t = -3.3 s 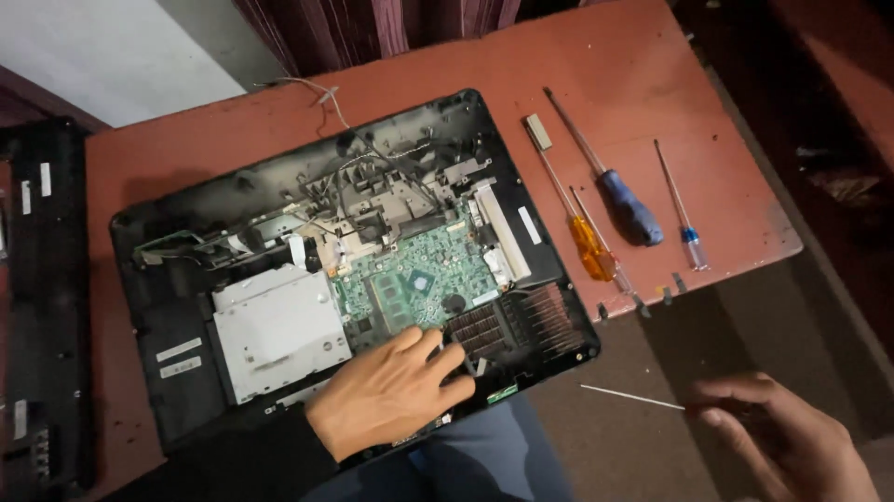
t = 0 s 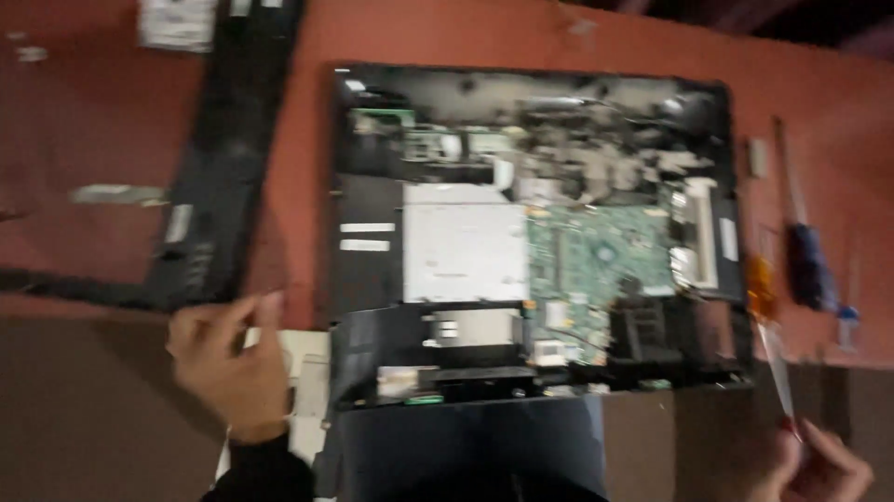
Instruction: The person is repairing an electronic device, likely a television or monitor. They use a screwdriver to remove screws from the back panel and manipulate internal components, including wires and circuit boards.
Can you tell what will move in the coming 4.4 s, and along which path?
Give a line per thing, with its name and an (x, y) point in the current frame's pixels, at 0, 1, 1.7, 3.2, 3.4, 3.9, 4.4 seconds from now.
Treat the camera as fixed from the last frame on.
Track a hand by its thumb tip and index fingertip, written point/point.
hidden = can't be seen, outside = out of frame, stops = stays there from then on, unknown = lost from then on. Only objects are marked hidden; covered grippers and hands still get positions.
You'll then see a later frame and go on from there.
screwdriver with clear and red handle: (789, 421) (793, 164) (677, 149) (632, 174) (636, 160) (639, 161) (629, 155)
left hand: (270, 293)/(258, 301) (615, 189)/(603, 179) (603, 199)/(594, 187) (615, 198)/(586, 197) (609, 207)/(587, 190) (616, 206)/(599, 185) (569, 186)/(585, 183)
right hand: (789, 431)/(806, 431) (753, 188)/(782, 152) (659, 167)/(673, 133) (692, 177)/(685, 186) (672, 174)/(694, 181) (692, 194)/(689, 197) (705, 182)/(642, 164)

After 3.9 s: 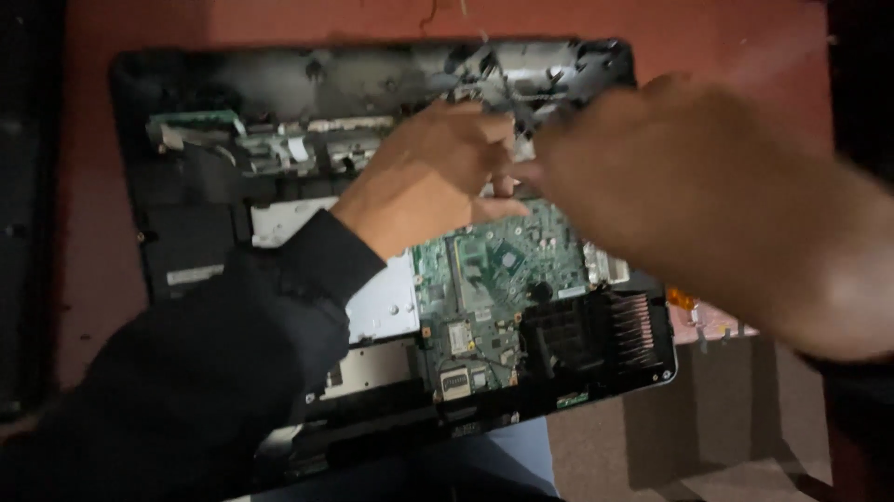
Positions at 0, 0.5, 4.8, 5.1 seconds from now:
left hand: (521, 217)/(499, 193) (465, 197)/(485, 190) (86, 328)/(85, 341) (40, 363)/(48, 346)
right hand: (595, 210)/(591, 214) (606, 198)/(533, 178) unknown

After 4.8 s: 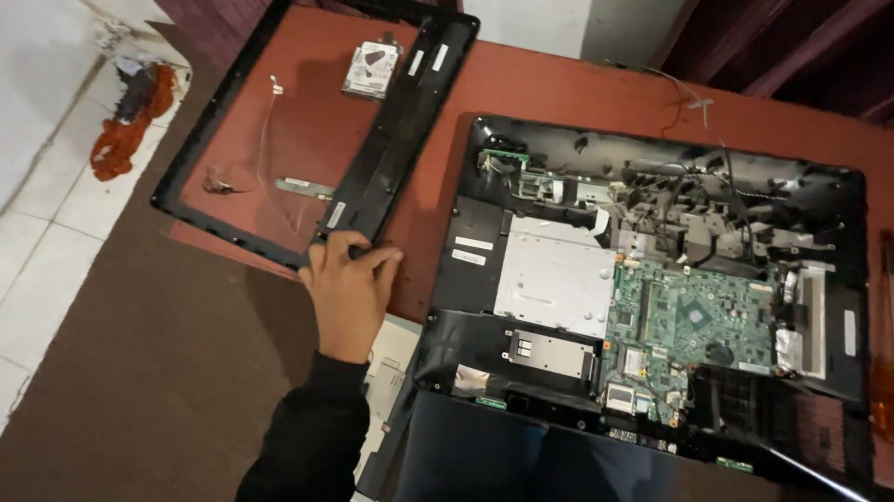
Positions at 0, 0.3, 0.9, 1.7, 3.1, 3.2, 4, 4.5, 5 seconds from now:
screwdriver with clear and red handle: hidden hidden outside outside outside outside (784, 374) (778, 369) (772, 365)
left hand: (397, 250)/(393, 258) (392, 253)/(398, 246) (803, 375)/(807, 350) (793, 377)/(787, 363) (838, 382)/(844, 367) (824, 373)/(839, 365) (710, 366)/(712, 361) (700, 364)/(710, 362) (756, 379)/(723, 363)

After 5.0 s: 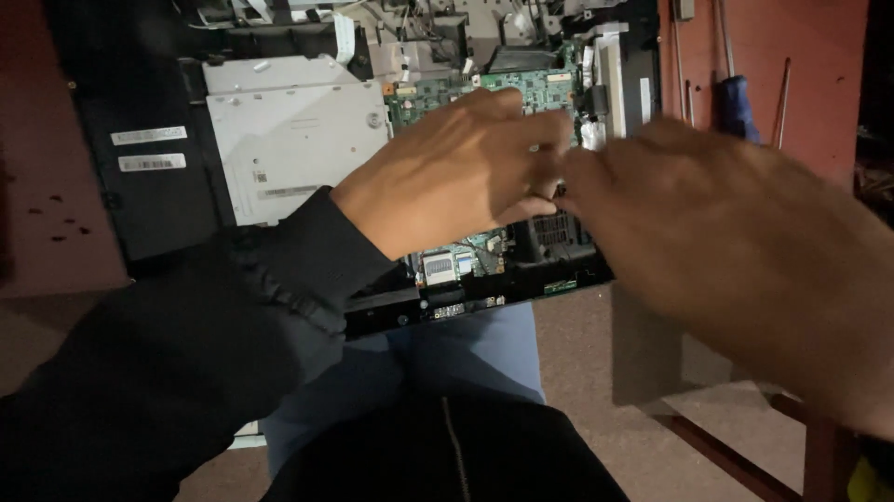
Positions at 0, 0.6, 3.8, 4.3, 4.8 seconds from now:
screwdriver with clear and red handle: (564, 188) (578, 186) hidden (810, 319) (744, 166)
left hand: (555, 207)/(520, 200) (557, 220)/(522, 205) (15, 197)/(8, 201) (402, 195)/(418, 161) (590, 194)/(574, 188)
right hand: (587, 212)/(606, 193) (626, 236)/(589, 168) unknown

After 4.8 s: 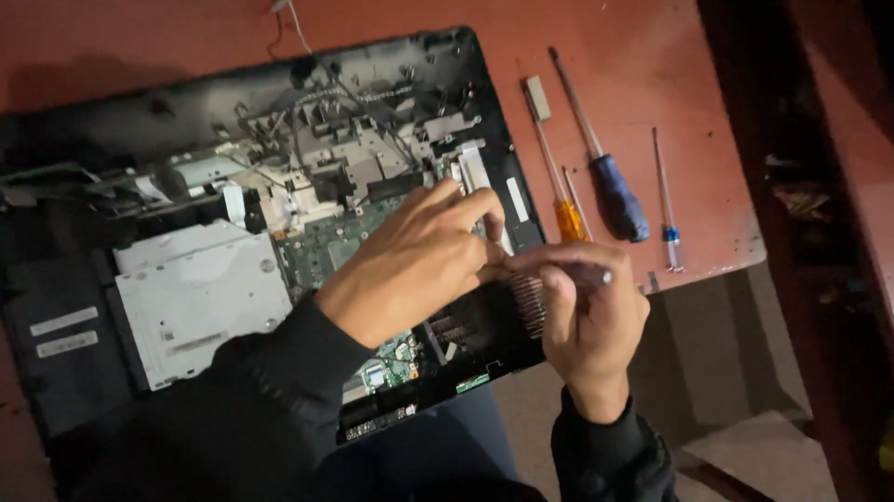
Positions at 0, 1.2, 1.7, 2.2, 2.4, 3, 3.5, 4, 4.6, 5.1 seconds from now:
screwdriver with clear and red handle: (562, 272) (523, 260) (519, 262) (511, 241) (515, 245) (512, 257) (510, 252) (508, 247) (518, 237) (524, 241)
left hand: (481, 291)/(463, 290) (482, 264)/(481, 268) (511, 278)/(491, 261) (512, 269)/(490, 247) (452, 253)/(471, 245) (460, 239)/(456, 253) (481, 272)/(477, 261) (489, 273)/(489, 255) (443, 244)/(480, 239) (474, 259)/(464, 254)
right hand: (552, 272)/(549, 252) (524, 245)/(554, 252) (557, 275)/(550, 276) (552, 250)/(561, 244) (560, 257)/(545, 254) (531, 264)/(553, 261) (540, 263)/(494, 228) (528, 261)/(535, 239) (572, 226)/(531, 222) (533, 241)/(524, 226)

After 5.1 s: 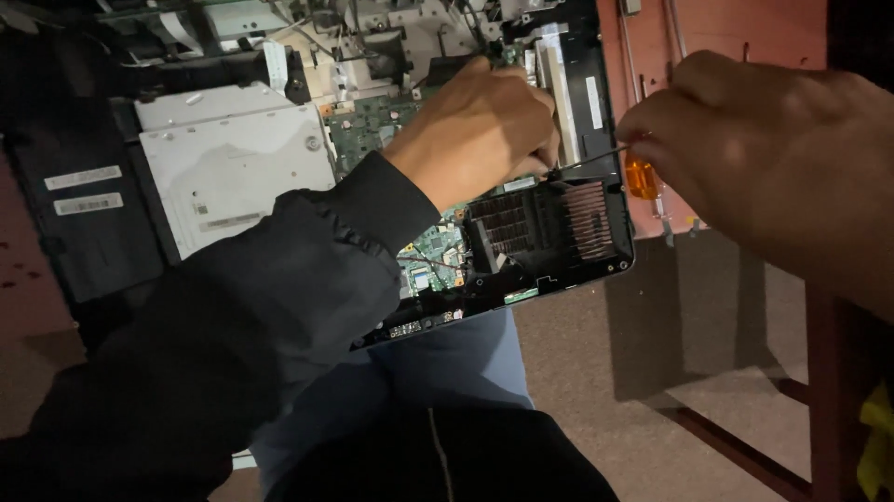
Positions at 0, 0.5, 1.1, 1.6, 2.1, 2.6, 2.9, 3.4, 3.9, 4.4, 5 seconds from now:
screwdriver with clear and red handle: (629, 145) (618, 146) (616, 162) (600, 156) (657, 137) (755, 233) (727, 337) (792, 304) (583, 157) (577, 160) (581, 106)
left hand: (540, 173)/(532, 166) (537, 165)/(531, 157) (559, 185)/(558, 174) (568, 187)/(557, 169) (524, 189)/(545, 154) (548, 155)/(507, 180) (554, 187)/(552, 182) (540, 156)/(554, 135) (500, 136)/(538, 104) (513, 112)/(534, 77) (511, 46)/(527, 24)
right hand: (642, 145)/(630, 128) (624, 137)/(616, 132) (642, 190)/(601, 137) (608, 133)/(660, 144) (659, 111)/(679, 151) (761, 230)/(734, 232) (747, 327)/(721, 325) (822, 321)/(773, 297) (557, 173)/(586, 148) (582, 167)/(583, 156) (559, 100)/(576, 115)

